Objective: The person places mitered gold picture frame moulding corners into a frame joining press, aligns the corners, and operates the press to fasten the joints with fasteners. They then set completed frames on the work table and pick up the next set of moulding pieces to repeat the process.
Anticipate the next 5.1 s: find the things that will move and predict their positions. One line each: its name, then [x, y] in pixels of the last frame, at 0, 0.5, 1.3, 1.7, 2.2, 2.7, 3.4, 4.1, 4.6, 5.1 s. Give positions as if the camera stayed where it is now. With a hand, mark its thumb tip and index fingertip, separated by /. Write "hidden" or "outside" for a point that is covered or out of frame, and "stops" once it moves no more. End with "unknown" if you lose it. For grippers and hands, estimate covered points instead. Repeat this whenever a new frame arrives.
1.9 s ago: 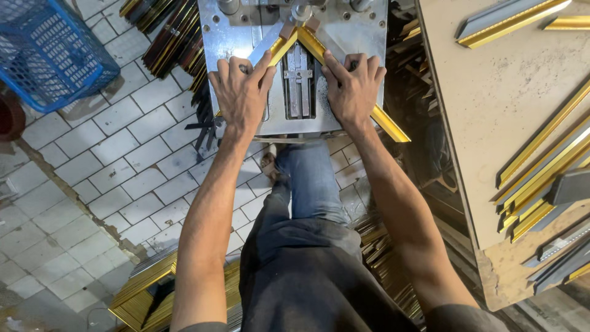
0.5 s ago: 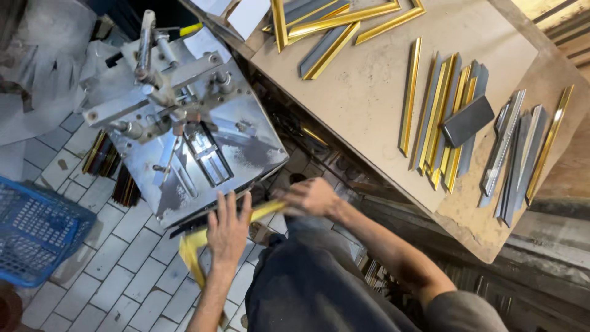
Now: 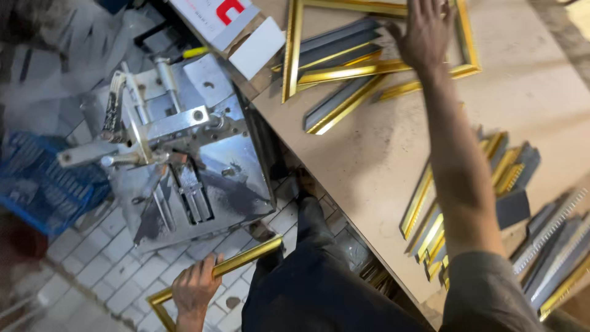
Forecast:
gold L-shaped frame half: [217, 269] [218, 275] [125, 280] [135, 258] [133, 256] [135, 257] [134, 258] [127, 261] [128, 259] [131, 257]
gold L-shaped frame half: [309, 5] [289, 101] [257, 256] [249, 233] [242, 236] [257, 225] [257, 224] hidden hidden [252, 227]
left hand: [218, 258]/[208, 258] [222, 258]/[209, 248] [160, 255]/[145, 247] [177, 200]/[171, 185] [188, 189]/[178, 177] [189, 182]/[179, 170] [189, 181]/[175, 169] [177, 179]/[182, 162] [185, 174]/[189, 160] [182, 179]/[171, 176]

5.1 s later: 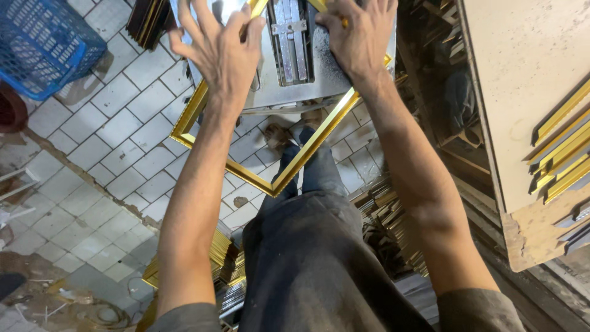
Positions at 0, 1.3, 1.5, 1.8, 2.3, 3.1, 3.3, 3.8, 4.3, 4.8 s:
gold L-shaped frame half: [186, 120] [203, 104] [200, 93] [208, 71] [176, 69] [252, 95] [262, 97] [172, 195] [157, 219] [164, 214]
gold L-shaped frame half: [347, 103] [339, 109] [338, 95] [341, 89] [332, 155] [313, 134] [314, 132] [271, 125] [256, 167] [248, 160]
left hand: [258, 17]/[247, 7] [262, 23]/[255, 21] [253, 38]/[237, 8] [274, 147]/[271, 141] [206, 174]/[212, 168] [144, 156]/[133, 138] [152, 153]/[150, 136] [173, 181]/[166, 167] [199, 196]/[191, 187] [212, 181]/[206, 171]
right hand: [318, 13]/[326, 5] [336, 31]/[334, 4] [343, 11]/outside outside [278, 55]/[285, 32] [307, 139]/[308, 133] [303, 139]/[306, 131] [294, 136]/[302, 111] [293, 127]/[294, 93] [263, 87]/[247, 68]

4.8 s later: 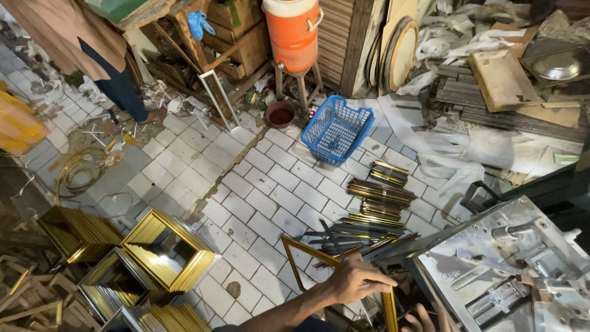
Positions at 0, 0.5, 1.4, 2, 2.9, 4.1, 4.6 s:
gold L-shaped frame half: [312, 252] [313, 255] [315, 257] [317, 257] [315, 263] stops
gold L-shaped frame half: [390, 312] [392, 318] [394, 317] [395, 319] [394, 324] [391, 320] [394, 319]
left hand: [388, 291]/[392, 285] [390, 300]/[396, 292] [389, 301]/[393, 298] [390, 302]/[394, 298] [388, 304]/[392, 301] [384, 298]/[387, 295] [387, 301]/[393, 299]
right hand: [445, 307]/[438, 289] [406, 310]/[406, 292] [383, 307]/[387, 298] [385, 311]/[389, 304] [391, 331]/[395, 327] [387, 329]/[395, 319] outside/[402, 321]

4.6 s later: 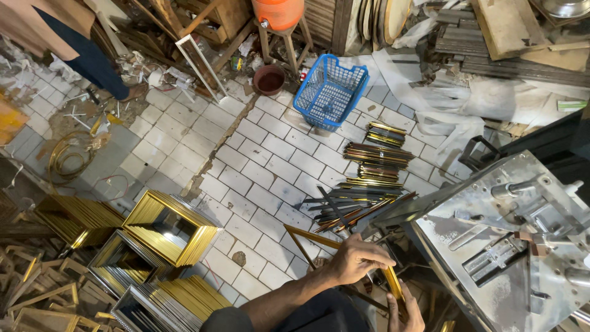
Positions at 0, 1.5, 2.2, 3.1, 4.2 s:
gold L-shaped frame half: [393, 282] [393, 285] [396, 294] [397, 287] [391, 288]

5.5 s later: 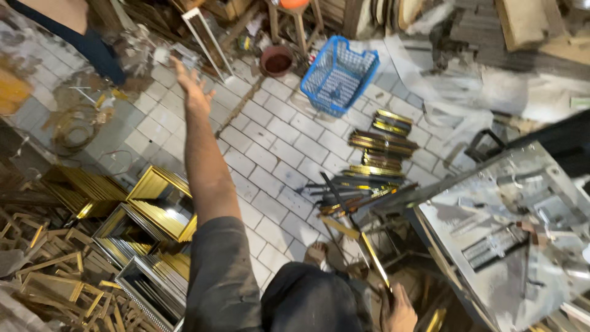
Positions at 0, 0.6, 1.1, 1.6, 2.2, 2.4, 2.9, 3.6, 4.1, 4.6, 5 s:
left hand: [163, 48]/[170, 50] [195, 62]/[204, 71] [295, 242]/[304, 219] [289, 257]/[286, 241] [293, 258]/[292, 246] [292, 256]/[292, 244] [287, 250]/[285, 231] [286, 224]/[282, 211] [293, 231]/[291, 215] [293, 227]/[291, 214] [310, 221]/[311, 210]
right hand: [381, 286]/[386, 284] [378, 285]/[384, 276] [380, 294]/[387, 295] [376, 290]/[385, 289] [379, 295]/[386, 291] [381, 289]/[388, 291] [380, 282]/[385, 275] [385, 276]/[392, 270] [381, 277]/[390, 271] [380, 274]/[389, 267] [378, 271]/[387, 264]

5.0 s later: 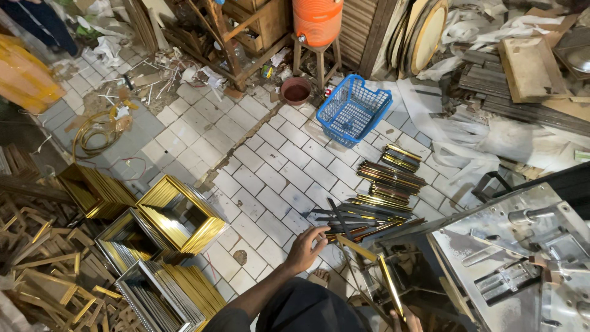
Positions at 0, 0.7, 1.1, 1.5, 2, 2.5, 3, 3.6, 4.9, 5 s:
gold L-shaped frame half: [357, 248] [362, 256] [365, 262] [406, 273] [393, 236] [413, 234] [408, 233] [416, 233] hidden hidden
gold L-shaped frame half: [392, 286] [393, 297] [395, 305] outside outside outside outside outside hidden hidden
left hand: [325, 240]/[327, 229] [268, 162]/[294, 150] [304, 194]/[328, 173] [386, 256]/[399, 234] [435, 265]/[456, 259] [474, 276]/[485, 267] [478, 275]/[487, 267] [477, 273]/[487, 266] [448, 321]/[454, 300] [447, 323]/[452, 301]
right hand: [390, 299]/[399, 292] [397, 325]/[404, 322] outside/[405, 330] outside outside/[518, 326] [508, 323]/[526, 315] [512, 322]/[527, 315] [514, 326]/[529, 313] unknown

